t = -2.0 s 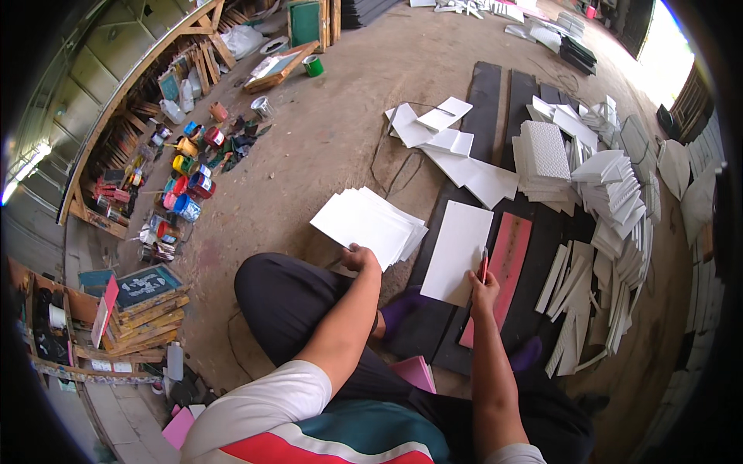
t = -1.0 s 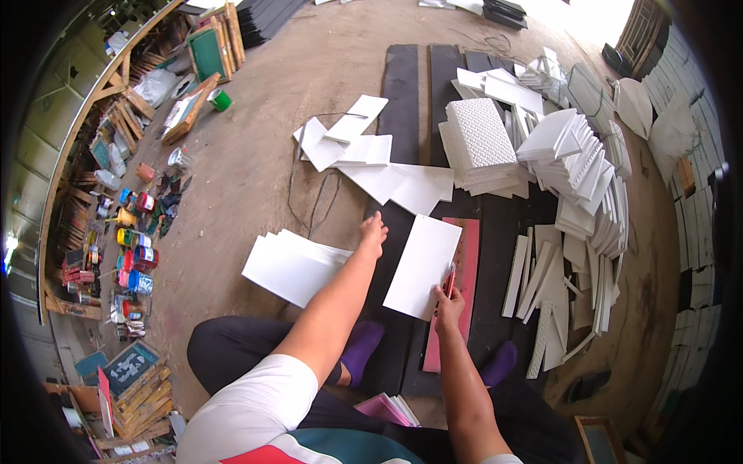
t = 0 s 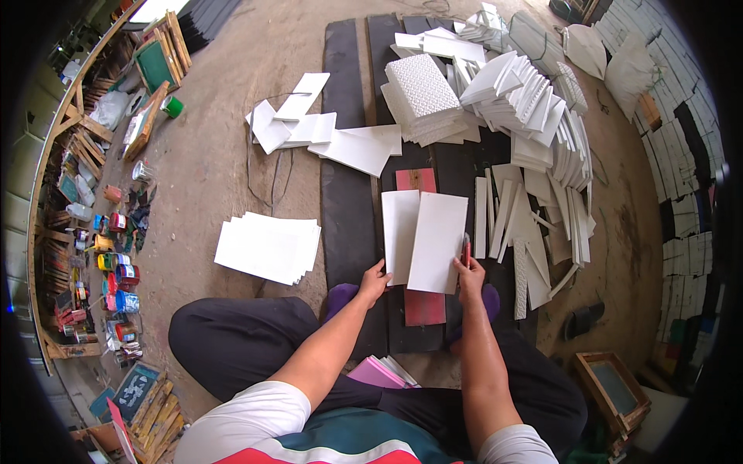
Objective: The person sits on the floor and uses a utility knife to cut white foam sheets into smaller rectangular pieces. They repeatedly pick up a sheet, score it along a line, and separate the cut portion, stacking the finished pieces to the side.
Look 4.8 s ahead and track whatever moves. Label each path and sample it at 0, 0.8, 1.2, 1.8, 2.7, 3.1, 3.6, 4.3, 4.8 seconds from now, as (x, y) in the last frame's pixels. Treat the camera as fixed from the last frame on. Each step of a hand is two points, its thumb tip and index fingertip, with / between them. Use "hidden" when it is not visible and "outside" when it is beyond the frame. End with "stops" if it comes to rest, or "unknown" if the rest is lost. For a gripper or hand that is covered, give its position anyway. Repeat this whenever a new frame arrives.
red utility knife: (467, 251) (430, 249) (430, 248) (443, 249) (422, 207) (427, 203) (442, 199) (474, 217) (486, 264)
white rectangular foam template: (438, 242) (405, 243) (405, 244) (415, 241) (392, 194) (400, 190) (416, 183) (451, 190) (466, 243)
narrow white foam sheet: (399, 234) (386, 242) (385, 240) (391, 240) (336, 147) (336, 137) (306, 138) stops
white textured foam sheet: (423, 85) (423, 85) (423, 85) (423, 85) (423, 85) (423, 85) (423, 85) (384, 109) (427, 231)
left hand: (392, 275)/(384, 259) (389, 271)/(381, 258) (388, 271)/(381, 258) (382, 256)/(387, 259) (347, 170)/(355, 177) (354, 140)/(350, 149) (407, 132)/(388, 111) (381, 138)/(363, 120) (392, 267)/(381, 266)
right hand: (454, 258)/(457, 257) (423, 258)/(430, 254) (423, 256)/(430, 252) (429, 257)/(433, 257) (407, 212)/(409, 210) (413, 208)/(415, 206) (427, 203)/(429, 202) (458, 215)/(461, 210) (473, 262)/(473, 263)

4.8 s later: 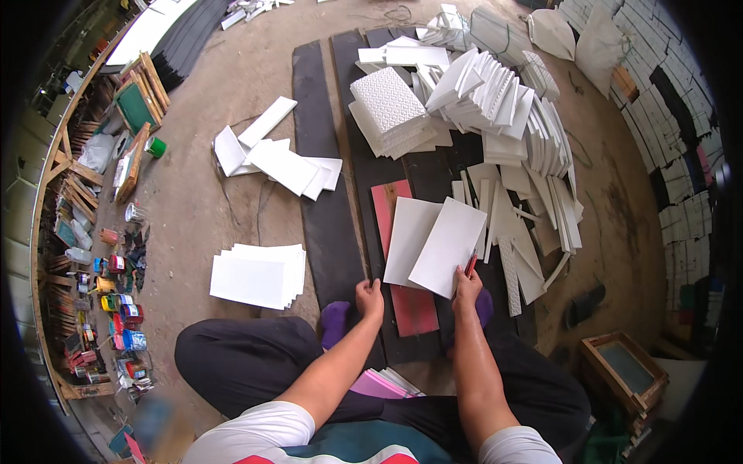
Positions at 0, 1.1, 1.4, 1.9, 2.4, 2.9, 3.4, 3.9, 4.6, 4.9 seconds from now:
red utility knife: (471, 264) (436, 256) (439, 252) (448, 241) (435, 243) (421, 261) (421, 264) (427, 281) (419, 237) (412, 228)
white rectangular foam template: (448, 247) (415, 245) (410, 243) (405, 257) (403, 268) (387, 264) stops
white textured foam sheet: (409, 240) (410, 245) (414, 243) (409, 256) (403, 268) (391, 264) stops
left hand: (378, 280)/(368, 281) (394, 255)/(386, 244) (390, 251)/(383, 247) (395, 245)/(383, 242) (390, 254)/(384, 252) (376, 250)/(364, 256) (385, 250)/(374, 229) (393, 247)/(396, 228) (400, 248)/(393, 225) (401, 246)/(394, 222)
right hand: (458, 265)/(459, 265) (428, 260)/(442, 255) (424, 260)/(432, 255) (428, 245)/(440, 232) (419, 250)/(434, 240) (414, 268)/(420, 267) (416, 269)/(422, 268) (420, 286)/(425, 284) (419, 246)/(421, 241) (412, 242)/(418, 226)

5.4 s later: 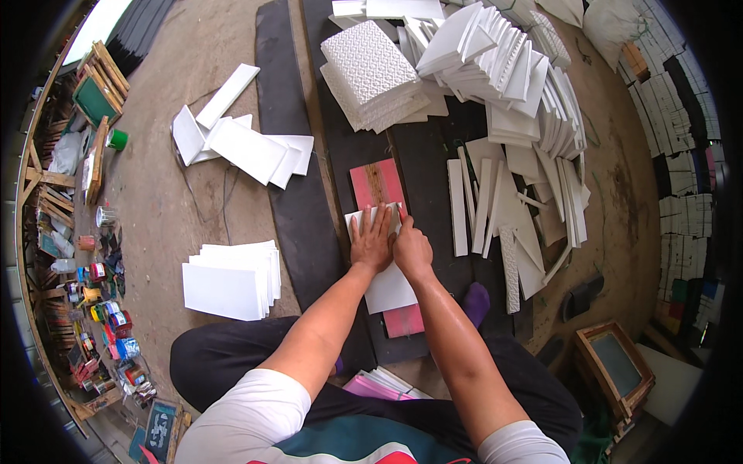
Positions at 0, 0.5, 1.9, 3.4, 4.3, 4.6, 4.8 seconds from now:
red utility knife: (403, 216) (401, 214) (421, 310) (402, 214) (405, 237) (411, 263) (414, 280)
right hand: (398, 234)/(407, 224) (399, 226)/(406, 224) (421, 327)/(427, 320) (401, 236)/(406, 207) (408, 257)/(408, 233) (415, 285)/(415, 259) (416, 304)/(419, 276)

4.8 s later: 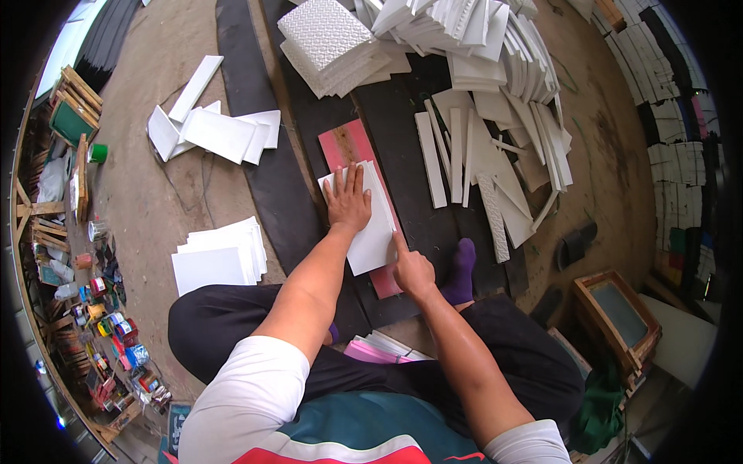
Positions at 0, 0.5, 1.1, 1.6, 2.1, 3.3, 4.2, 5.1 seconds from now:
red utility knife: (396, 238) (407, 270) (385, 188) (376, 172) (374, 172) (445, 196) (416, 181) (259, 216)
white rectangular foam template: (359, 219) (360, 219) (361, 219) (361, 220) (361, 220) (358, 215) (381, 174) (372, 194)
white textured foam sheet: (362, 219) (363, 219) (365, 219) (364, 219) (364, 219) hidden (308, 225) (213, 253)
thin white foam strip: hidden (394, 211) (394, 211) hidden hidden (434, 173) hidden hidden
right hand: (402, 261)/(401, 233) (410, 294)/(408, 263) (390, 208)/(392, 182) (373, 195)/(381, 169) (372, 193)/(378, 170) (430, 207)/(436, 206) (401, 192)/(407, 197) (258, 239)/(265, 231)

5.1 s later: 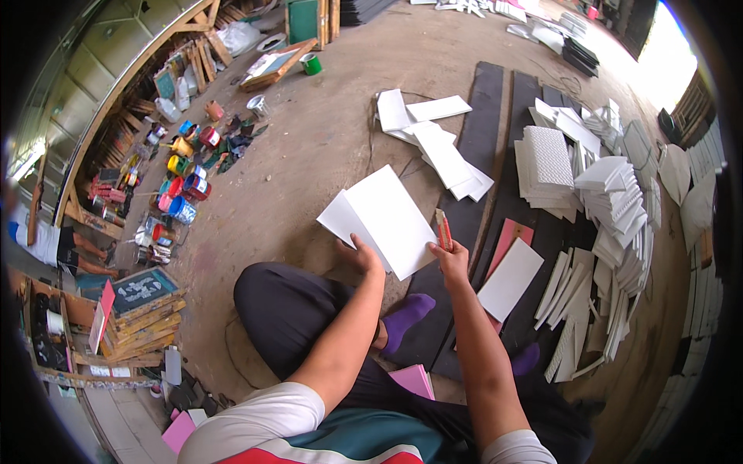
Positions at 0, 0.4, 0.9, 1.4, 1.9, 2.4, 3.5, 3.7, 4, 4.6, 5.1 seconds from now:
red utility knife: (443, 231) (414, 225) (476, 225) (563, 197) (568, 198) (518, 287) (503, 301) (502, 299) (502, 297) (498, 294) (513, 297)
white rectangular foam template: (510, 280) (510, 280) (510, 280) (510, 280) (510, 280) (506, 279) (485, 291) (486, 289) (488, 289) (487, 287) (486, 283)
white textured foam sheet: (392, 220) (370, 232) stops
white textured foam sheet: (548, 154) (548, 154) (548, 154) (545, 157) (548, 161) (478, 225) (479, 286) (489, 290) (490, 289) (487, 287) (493, 285)
left hand: (353, 234)/(342, 238) (355, 244)/(350, 251) (447, 221)/(438, 212) (537, 195)/(529, 182) (533, 185)/(524, 182) (467, 231)/(464, 217) (465, 275)/(468, 277) (466, 276)/(469, 278) (464, 277)/(468, 280) (469, 276)/(469, 278) (476, 279)/(475, 272)
right hand: (429, 243)/(435, 243) (407, 239)/(415, 238) (471, 227)/(473, 236) (552, 193)/(568, 198) (552, 192)/(561, 194) (500, 286)/(520, 291) (496, 306)/(503, 301) (493, 303)/(504, 299) (485, 299)/(505, 296) (485, 297)/(504, 295) (506, 300)/(508, 303)

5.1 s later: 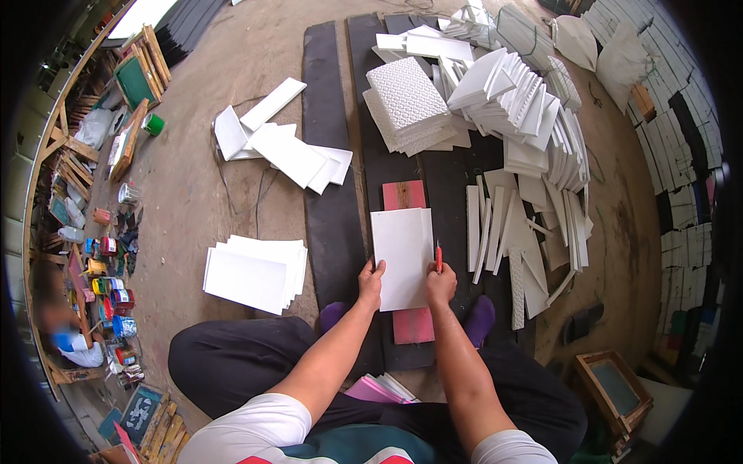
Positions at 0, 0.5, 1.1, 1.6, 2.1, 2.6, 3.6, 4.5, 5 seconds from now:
red utility knife: (439, 258) (440, 266) (422, 279) (422, 274) (428, 275) (428, 275) (427, 273) (425, 228) (422, 222)
white textured foam sheet: (407, 259) (399, 251) (396, 249) (404, 260) stops
left hand: (386, 260)/(384, 252) (375, 256)/(372, 251) (376, 254)/(374, 249) (384, 262)/(371, 258) (392, 263)/(395, 240) (413, 263)/(415, 242) (412, 261)/(412, 237) (411, 256)/(408, 226) (410, 269)/(410, 225)
right hand: (432, 265)/(437, 266) (429, 273)/(439, 269) (412, 289)/(430, 274) (417, 281)/(429, 269) (416, 280)/(435, 267) (415, 282)/(433, 269) (416, 281)/(431, 266) (424, 240)/(429, 239) (420, 234)/(427, 235)

